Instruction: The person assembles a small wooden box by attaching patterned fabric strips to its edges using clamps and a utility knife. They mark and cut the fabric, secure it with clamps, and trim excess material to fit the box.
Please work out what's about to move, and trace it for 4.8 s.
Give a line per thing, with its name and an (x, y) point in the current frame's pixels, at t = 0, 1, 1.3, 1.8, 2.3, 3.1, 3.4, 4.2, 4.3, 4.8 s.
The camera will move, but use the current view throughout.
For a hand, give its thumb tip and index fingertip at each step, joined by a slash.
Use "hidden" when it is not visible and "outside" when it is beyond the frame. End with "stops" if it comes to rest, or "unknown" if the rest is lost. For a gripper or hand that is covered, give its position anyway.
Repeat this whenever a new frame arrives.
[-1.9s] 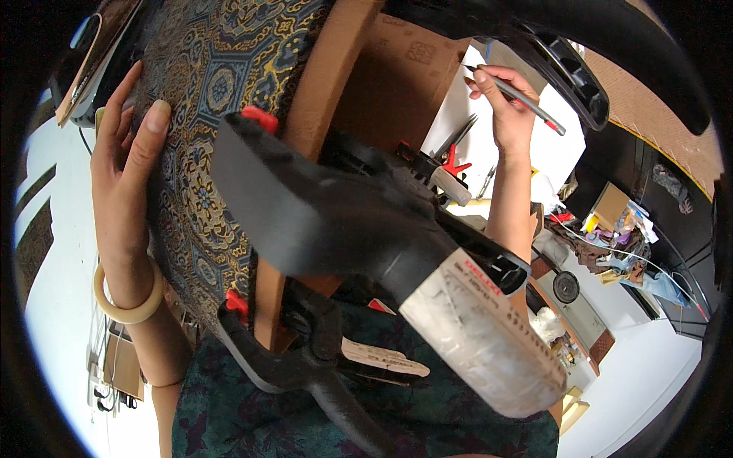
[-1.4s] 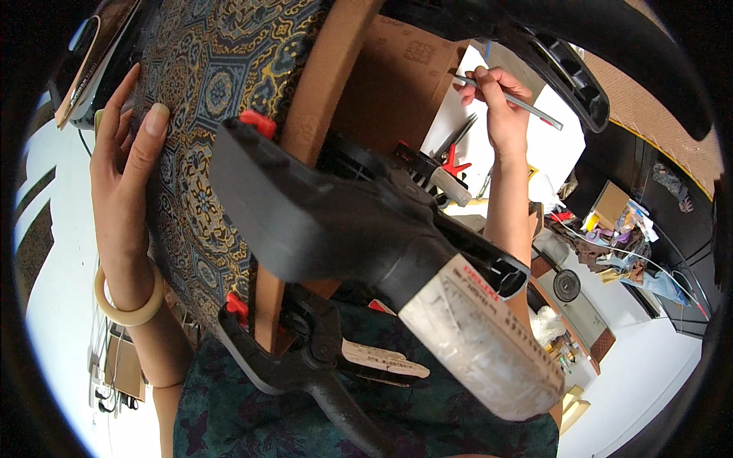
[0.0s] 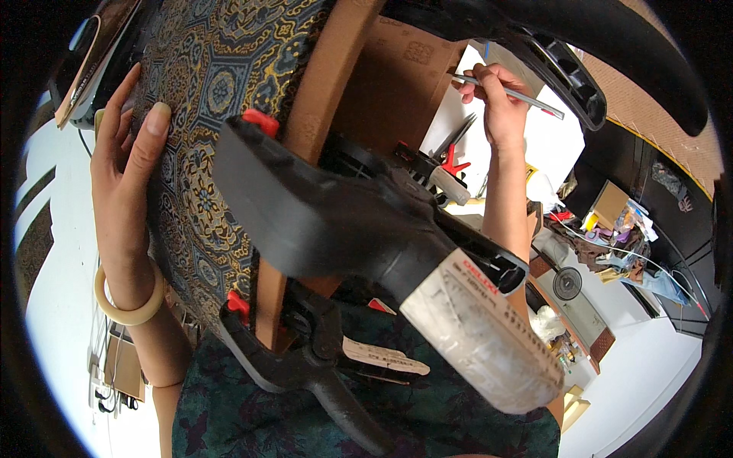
fabric-covered wooden box with clamps: (321, 147) (318, 148) (313, 150) (310, 150) (311, 151) (308, 147) (307, 146) (304, 119) (304, 116) (294, 112)
gray and red utility knife: (510, 93) (510, 93) (504, 92) (506, 93) (506, 100) (485, 88) (481, 81) (467, 64) (467, 63) (462, 95)
left hand: (162, 113)/(140, 71) (161, 113)/(137, 71) (159, 115)/(139, 72) (161, 115)/(139, 71) (159, 116)/(139, 71) (161, 108)/(143, 68) (161, 110)/(143, 71) (153, 103)/(140, 70) (151, 102)/(142, 71) (150, 91)/(148, 64)
right hand: (481, 68)/(468, 72) (480, 68)/(470, 71) (479, 69)/(469, 70) (476, 69)/(467, 78) (476, 72)/(466, 82) (479, 69)/(467, 74) (477, 70)/(465, 74) (437, 69)/(446, 70) (437, 71)/(446, 72) (428, 97)/(424, 110)

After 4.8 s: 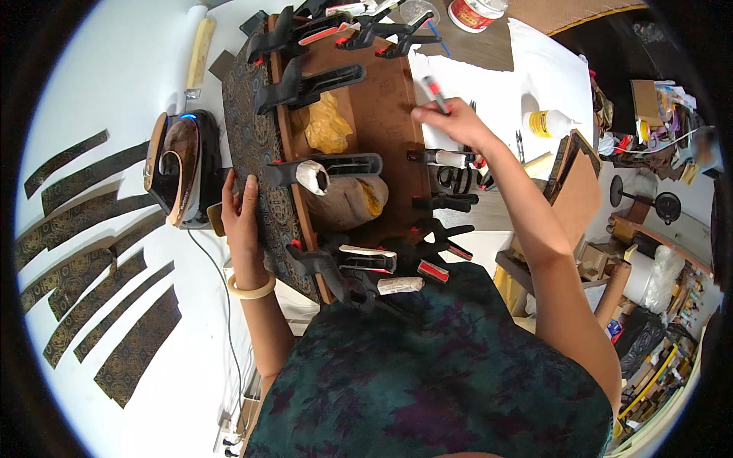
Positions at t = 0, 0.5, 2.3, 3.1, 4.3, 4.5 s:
fabric-covered wooden box with clamps: (338, 163) (321, 161) (355, 136) stops
gray and red utility knife: (438, 96) (381, 90) (303, 72) (294, 71) (555, 294) (546, 298)
left hand: (249, 180)/(237, 170) (237, 199)/(261, 187) (309, 236)/(329, 230) (313, 244)/(335, 240) (287, 66)/(276, 61) (282, 67)/(273, 60)
right hand: (416, 113)/(424, 122) (387, 117)/(407, 106) (310, 69)/(309, 56) (304, 69)/(297, 57) (540, 277)/(544, 268) (530, 282)/(535, 274)

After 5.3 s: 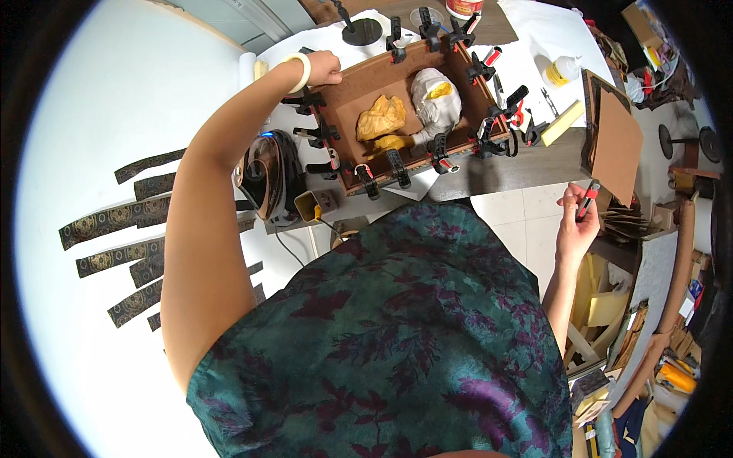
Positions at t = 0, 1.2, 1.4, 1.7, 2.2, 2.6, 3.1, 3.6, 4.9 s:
gray and red utility knife: (586, 200) (575, 190) (571, 189) (567, 189) (557, 181) (536, 137) (528, 128) (526, 126) hidden
left hand: (334, 81)/(324, 77) (336, 81)/(326, 78) (336, 82)/(326, 79) (336, 81)/(326, 79) (339, 82)/(327, 80) (334, 85)/(325, 82) (333, 87)/(324, 83) (263, 55)/(269, 60) (357, 190)/(348, 188)
right hand: (568, 190)/(570, 185) (556, 183)/(557, 180) (554, 183)/(555, 179) (550, 183)/(551, 179) (542, 182)/(542, 181) (535, 144)/(540, 134) (523, 127)/(530, 114) (537, 127)/(537, 126) (354, 74)/(349, 71)

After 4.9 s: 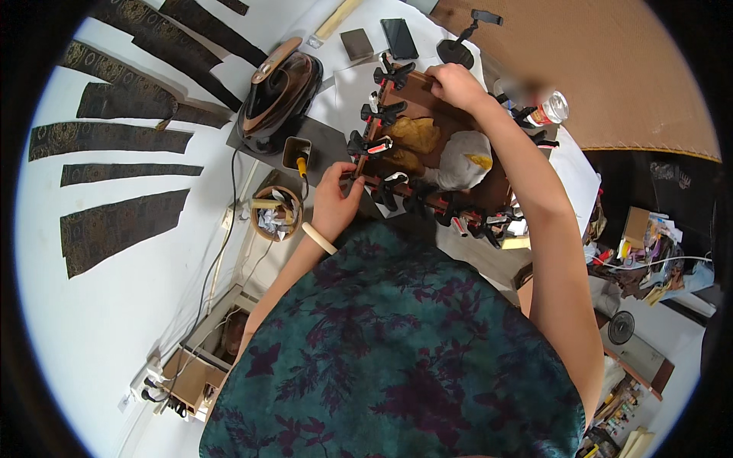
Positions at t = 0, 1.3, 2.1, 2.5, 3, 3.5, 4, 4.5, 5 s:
left hand: (362, 178)/(353, 169) (360, 174)/(352, 167) (361, 172)/(352, 166) (361, 174)/(352, 167) (361, 173)/(353, 167) (359, 209)/(354, 201) (378, 240)/(374, 235) (382, 243)/(380, 239) (370, 240)/(368, 235)
right hand: (433, 85)/(431, 78) (431, 82)/(434, 78) (429, 81)/(435, 79) (430, 82)/(435, 78) (432, 81)/(436, 79) (446, 84)/(447, 76) (434, 76)/(442, 72) (433, 76)/(445, 73) (497, 100)/(495, 89)

